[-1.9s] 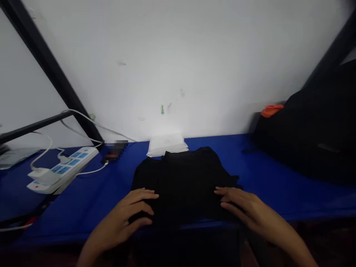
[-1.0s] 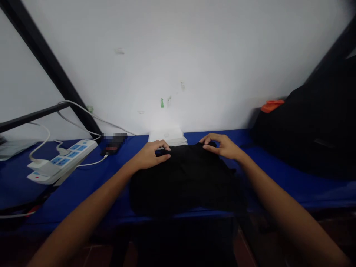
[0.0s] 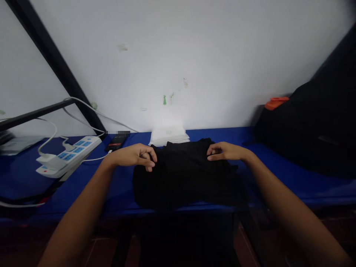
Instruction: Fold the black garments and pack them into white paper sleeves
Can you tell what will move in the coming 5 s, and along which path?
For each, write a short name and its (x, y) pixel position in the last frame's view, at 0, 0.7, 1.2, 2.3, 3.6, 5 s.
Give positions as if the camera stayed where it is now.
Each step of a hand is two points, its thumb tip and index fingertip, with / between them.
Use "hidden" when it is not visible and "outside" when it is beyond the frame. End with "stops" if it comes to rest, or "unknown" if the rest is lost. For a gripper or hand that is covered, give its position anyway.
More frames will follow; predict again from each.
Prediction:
black garment: (181, 156) (176, 156) (172, 151) (182, 152) (180, 152) (181, 158)
white paper sleeve: (169, 135) (169, 135) (169, 135) (169, 135) (172, 134) (176, 140)
left hand: (156, 166)/(156, 163) (156, 153)/(151, 154) (144, 132)/(132, 123) (167, 156)/(156, 154) (167, 141)/(166, 138) (172, 167)/(188, 143)
right hand: (208, 159)/(209, 158) (207, 153)/(208, 153) (207, 152)/(207, 152) (206, 154)/(206, 153) (199, 166)/(189, 159) (187, 156)/(177, 147)

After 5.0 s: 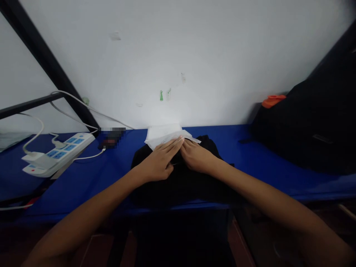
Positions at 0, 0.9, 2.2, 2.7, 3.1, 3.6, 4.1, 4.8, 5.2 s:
black garment: hidden hidden (181, 155) (181, 155) (181, 155) (181, 155) (179, 155) (174, 155) (175, 155)
white paper sleeve: (172, 139) (192, 144) (194, 119) (196, 130) (200, 129) stops
left hand: (168, 165)/(185, 141) (173, 154)/(177, 152) (173, 155)/(170, 150) (167, 186)/(169, 183) (165, 165)/(166, 158) (168, 154)/(170, 143) (158, 149)/(158, 153) (145, 150)/(144, 145) (145, 168)/(143, 158)
right hand: (183, 154)/(173, 145) (178, 156)/(174, 153) (210, 123)/(205, 116) (202, 134)/(198, 131) (205, 161)/(203, 160) (202, 142)/(200, 136) (211, 141)/(211, 143) (206, 152)/(209, 149) (204, 151)/(206, 150)

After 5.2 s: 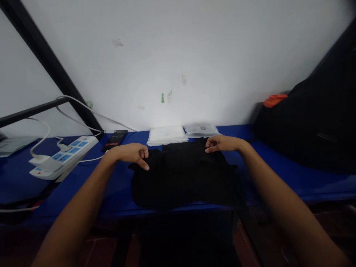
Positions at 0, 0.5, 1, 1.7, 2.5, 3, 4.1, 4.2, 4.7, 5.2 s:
black garment: (177, 156) (170, 153) (184, 153) (180, 151) (182, 152) (178, 149) (173, 150) (173, 150) (181, 161) (184, 169)
white paper sleeve: (167, 135) (167, 135) (167, 135) (167, 135) (167, 135) (167, 135) (169, 126) (171, 127) (171, 146) (184, 152)
left hand: (147, 169)/(145, 160) (136, 145)/(133, 141) (174, 159)/(175, 147) (157, 149)/(148, 147) (171, 164)/(175, 157) (172, 158)/(176, 153) (158, 140)/(163, 137) (161, 142)/(165, 139) (168, 165)/(184, 147) (184, 178)/(197, 152)
right hand: (206, 152)/(208, 150) (204, 138)/(205, 146) (202, 142)/(205, 148) (202, 142)/(207, 148) (193, 147)/(192, 145) (185, 163)/(176, 143) (191, 161)/(176, 149) (190, 161)/(176, 148) (192, 164)/(177, 151) (184, 165)/(176, 161)

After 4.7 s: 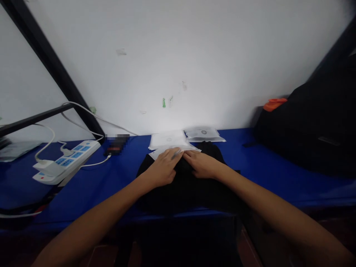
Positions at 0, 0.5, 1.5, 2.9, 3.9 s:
black garment: (184, 165) (186, 174) hidden hidden hidden
white paper sleeve: (174, 151) (186, 156) (196, 150) (200, 131) (203, 129)
left hand: (170, 169)/(186, 151) (186, 183)/(199, 157) (178, 161)/(183, 161) (170, 213)/(166, 192) (169, 154)/(167, 150)
right hand: (194, 168)/(179, 155) (186, 169)/(178, 165) (184, 162)/(181, 160) (215, 135)/(203, 125) (215, 151)/(204, 148)

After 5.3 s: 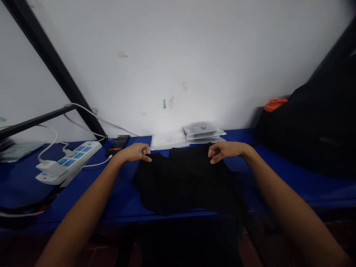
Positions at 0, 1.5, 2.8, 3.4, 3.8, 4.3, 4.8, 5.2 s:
black garment: (179, 162) (180, 161) (183, 158) (177, 154) (186, 158) (182, 158) stops
left hand: (151, 161)/(149, 155) (151, 166)/(148, 163) (167, 156)/(159, 147) (157, 144)/(155, 138) (177, 169)/(178, 159) (174, 153)/(175, 150) (158, 147)/(162, 146) (155, 145)/(157, 143)
right hand: (212, 164)/(210, 159) (212, 157)/(213, 155) (202, 160)/(205, 160) (202, 158)/(204, 158) (201, 157)/(200, 156) (193, 162)/(183, 156) (198, 169)/(182, 153) (200, 163)/(180, 152)

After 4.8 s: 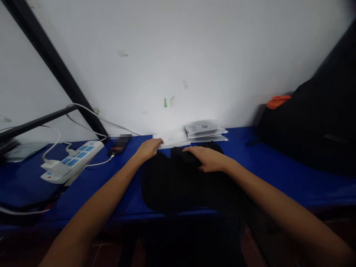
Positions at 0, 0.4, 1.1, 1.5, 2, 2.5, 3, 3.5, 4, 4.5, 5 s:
black garment: (183, 158) (182, 157) (183, 160) (182, 164) (188, 174) (190, 154) hidden hidden hidden hidden hidden
white paper sleeve: (171, 138) (170, 137) (169, 144) (173, 147) (185, 154) (186, 148) (189, 149) (185, 146) (200, 114) (205, 123) (205, 123)
left hand: (159, 146)/(163, 145) (156, 144)/(159, 142) (165, 161)/(179, 153) (169, 171)/(184, 147) (182, 182)/(200, 156) (178, 159)/(179, 157) (179, 159)/(182, 159) (169, 150)/(170, 151) (190, 188)/(186, 175) (182, 213)/(186, 185) (171, 184)/(178, 179)
right hand: (200, 167)/(183, 152) (202, 162)/(182, 151) (196, 164)/(178, 154) (193, 166)/(175, 154) (189, 172)/(181, 165) (189, 155)/(186, 146) (188, 155)/(186, 154) (202, 147)/(199, 137) (217, 125)/(212, 109) (200, 141)/(197, 135) (204, 181)/(202, 177)

